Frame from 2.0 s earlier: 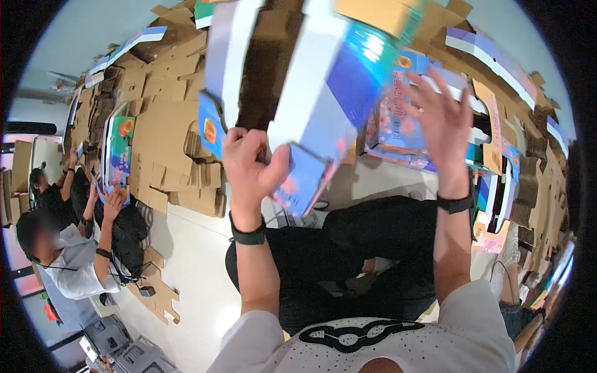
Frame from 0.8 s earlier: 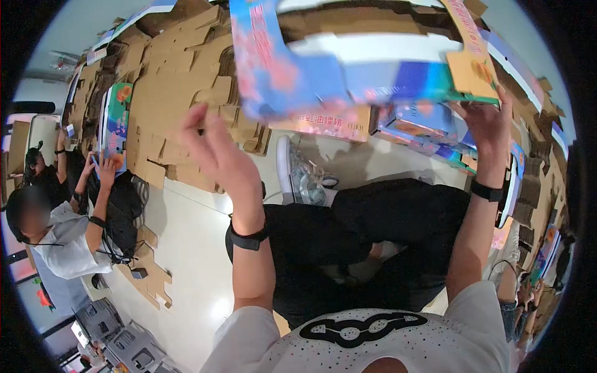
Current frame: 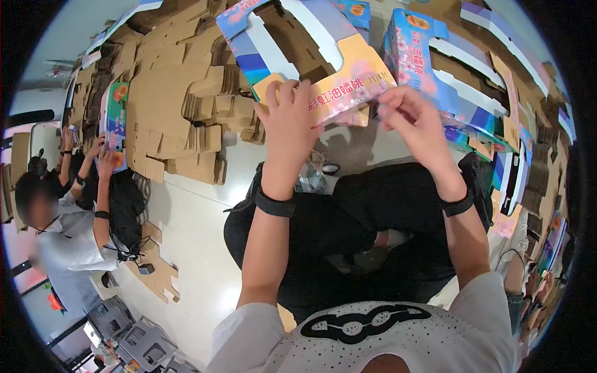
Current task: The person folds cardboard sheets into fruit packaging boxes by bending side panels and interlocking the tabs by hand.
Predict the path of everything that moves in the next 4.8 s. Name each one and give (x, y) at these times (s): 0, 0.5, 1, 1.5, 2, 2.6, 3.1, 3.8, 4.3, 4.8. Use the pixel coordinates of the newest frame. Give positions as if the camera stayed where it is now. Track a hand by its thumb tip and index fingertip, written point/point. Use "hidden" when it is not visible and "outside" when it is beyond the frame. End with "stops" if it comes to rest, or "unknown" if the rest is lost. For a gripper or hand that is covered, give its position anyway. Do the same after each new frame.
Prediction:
colorful peach box with yellow and blue ends: (303, 51) (305, 59) (319, 52) (321, 57) (322, 74) stops
colorful peach box with yellow and blue ends: (452, 79) (453, 76) (449, 87) (450, 92) stops
left hand: (319, 128)/(307, 85) (288, 126)/(287, 84) (326, 117)/(314, 72) (331, 114)/(326, 68) (358, 98)/(347, 66) (365, 114)/(377, 95) (372, 126)/(384, 103) (394, 148)/(400, 127) (398, 149)/(402, 130) (379, 110)/(383, 99)
right hand: (382, 113)/(381, 102) (431, 112)/(452, 65) (406, 115)/(427, 73) (427, 112)/(436, 67) (334, 199)/(342, 179) (316, 207)/(329, 217) (323, 207)/(337, 224) (330, 195)/(342, 211) (327, 211)/(340, 201) (326, 211)/(322, 199)

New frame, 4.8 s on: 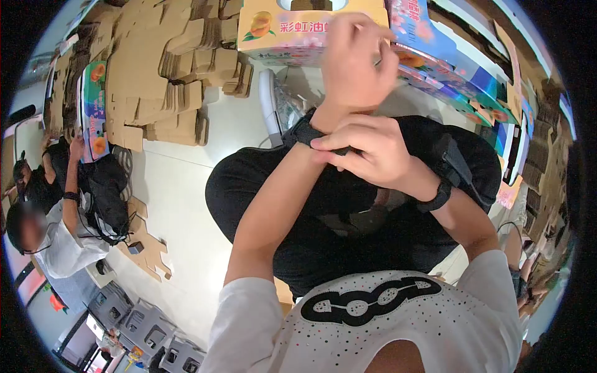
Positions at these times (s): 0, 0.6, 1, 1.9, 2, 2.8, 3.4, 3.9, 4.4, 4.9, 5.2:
left hand: (383, 44)/(388, 30) (377, 36)/(360, 49) (403, 94)/(397, 90) (407, 120)/(401, 104) (415, 132)/(411, 112) (402, 97)/(399, 88) (387, 100)/(386, 87) (418, 127)/(411, 114) (418, 138)/(411, 125) (422, 163)/(416, 152) (458, 226)/(453, 212)
right hand: (323, 158)/(318, 142) (318, 171)/(320, 157) (332, 158)/(341, 145) (327, 145)/(333, 133) (327, 145)/(334, 129) (331, 143)/(333, 131) (346, 167)/(335, 146) (333, 151)/(339, 129) (337, 164)/(324, 128) (353, 126)/(326, 105) (324, 142)/(303, 143)

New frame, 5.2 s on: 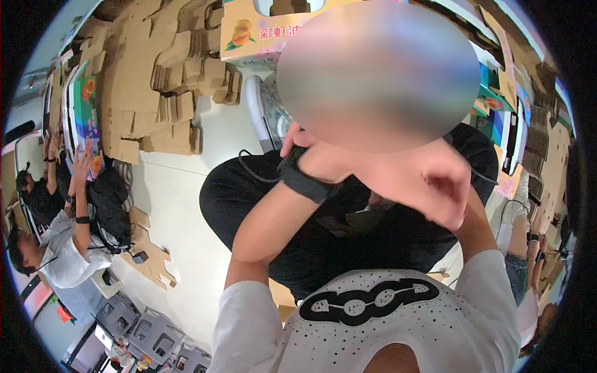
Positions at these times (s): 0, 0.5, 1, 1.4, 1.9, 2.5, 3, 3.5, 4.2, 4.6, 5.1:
colorful peach box with yellow and blue ends: (269, 24) (269, 24) (291, 8) outside (294, 1) outside outside outside outside outside outside
colorful peach box with yellow and blue ends: (488, 61) (488, 61) (488, 61) (488, 61) (450, 32) (460, 41) (473, 40) (465, 37) (534, 102) stops
left hand: (448, 223)/(443, 207) (248, 10)/outside (242, 19)/(250, 28) (215, 13)/(218, 19) (240, 15)/(218, 12) (319, 17)/(298, 24) (301, 6)/(283, 23) (331, 11)/(293, 17) (320, 5)/(289, 15) (381, 59)/(357, 21) (307, 24)/outside
right hand: (304, 145)/(287, 146) (320, 78)/(311, 58) (346, 69)/(345, 45) (396, 59)/(391, 40) (437, 66)/(439, 22) (436, 66)/(440, 31) (418, 55)/(424, 15) (395, 58)/(406, 16) (395, 61)/(412, 17) (473, 10)/outside (512, 28)/(487, 13)

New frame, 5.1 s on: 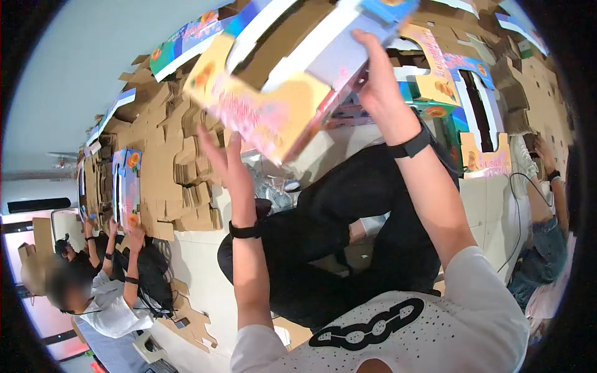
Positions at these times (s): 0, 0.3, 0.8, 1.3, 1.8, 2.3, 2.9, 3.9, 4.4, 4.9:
colorful peach box with yellow and blue ends: (294, 61) (294, 65) (263, 89) (289, 67) (329, 51) (344, 52) (329, 36) (342, 64) (350, 30) (351, 47)
left hand: (233, 134)/(208, 124) (250, 124)/(256, 116) (169, 146)/(203, 119) (193, 132)/(213, 119) (268, 117)/(249, 102) (232, 77)/(240, 80) (281, 66)/(293, 66) (287, 97)/(294, 96) (366, 79)/(351, 66) (328, 136)/(320, 117)
right hand: (356, 32)/(349, 34) (338, 43)/(336, 43) (341, 33)/(335, 37) (380, 24)/(368, 24) (417, 63)/(418, 67) (451, 48)/(459, 53) (413, 52)/(423, 49) (402, 62)/(406, 58) (452, 56)/(428, 45) (417, 57)/(432, 41)

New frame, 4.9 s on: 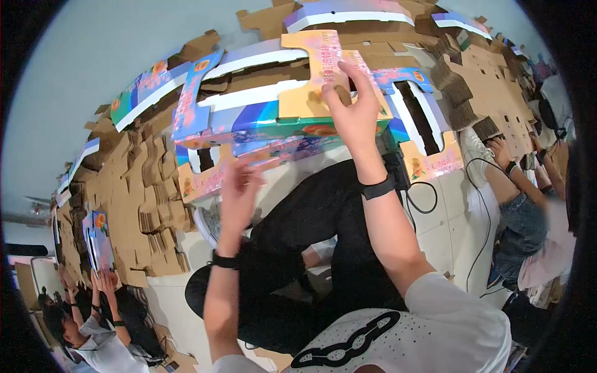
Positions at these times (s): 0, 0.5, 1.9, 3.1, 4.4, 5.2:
colorful peach box with yellow and blue ends: (266, 91) (219, 114) (274, 95) (211, 161) (289, 87) (306, 76)
left hand: (259, 175)/(252, 159) (222, 183)/(215, 173) (247, 186)/(229, 158) (296, 278)/(308, 215) (261, 187)/(253, 175) (255, 187)/(242, 173)
right hand: (326, 87)/(342, 66) (245, 129)/(246, 90) (318, 118)/(287, 77) (180, 188)/(192, 200) (316, 121)/(305, 75) (329, 119)/(322, 64)

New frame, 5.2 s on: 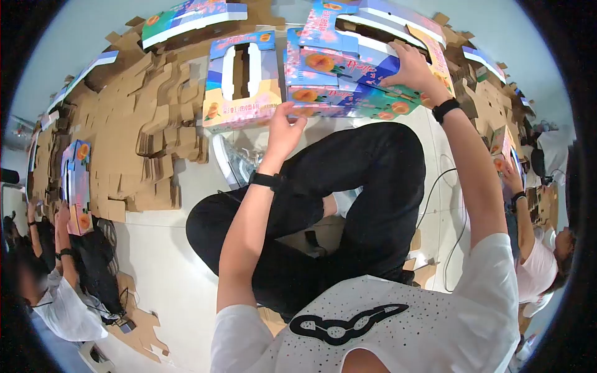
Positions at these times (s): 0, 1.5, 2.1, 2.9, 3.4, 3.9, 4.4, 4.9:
colorful peach box with yellow and blue ends: (373, 47) (434, 92) (436, 127) (431, 120) stops
colorful peach box with yellow and blue ends: (340, 91) (340, 91) (340, 91) (350, 72) (341, 68) (300, 62) (255, 84) (253, 79)
left hand: (304, 117)/(291, 103) (316, 130)/(307, 117) (324, 136)/(318, 123) (273, 99)/(258, 90) (245, 124)/(235, 100) (256, 76)/(232, 75) (219, 87)/(208, 91) (206, 82)/(215, 85)
right hand: (386, 82)/(391, 42) (433, 98)/(441, 102) (427, 115)/(432, 116) (326, 96)/(318, 59) (330, 87)/(314, 57) (314, 84)/(297, 52) (292, 85)/(290, 57) (292, 64)/(290, 70)

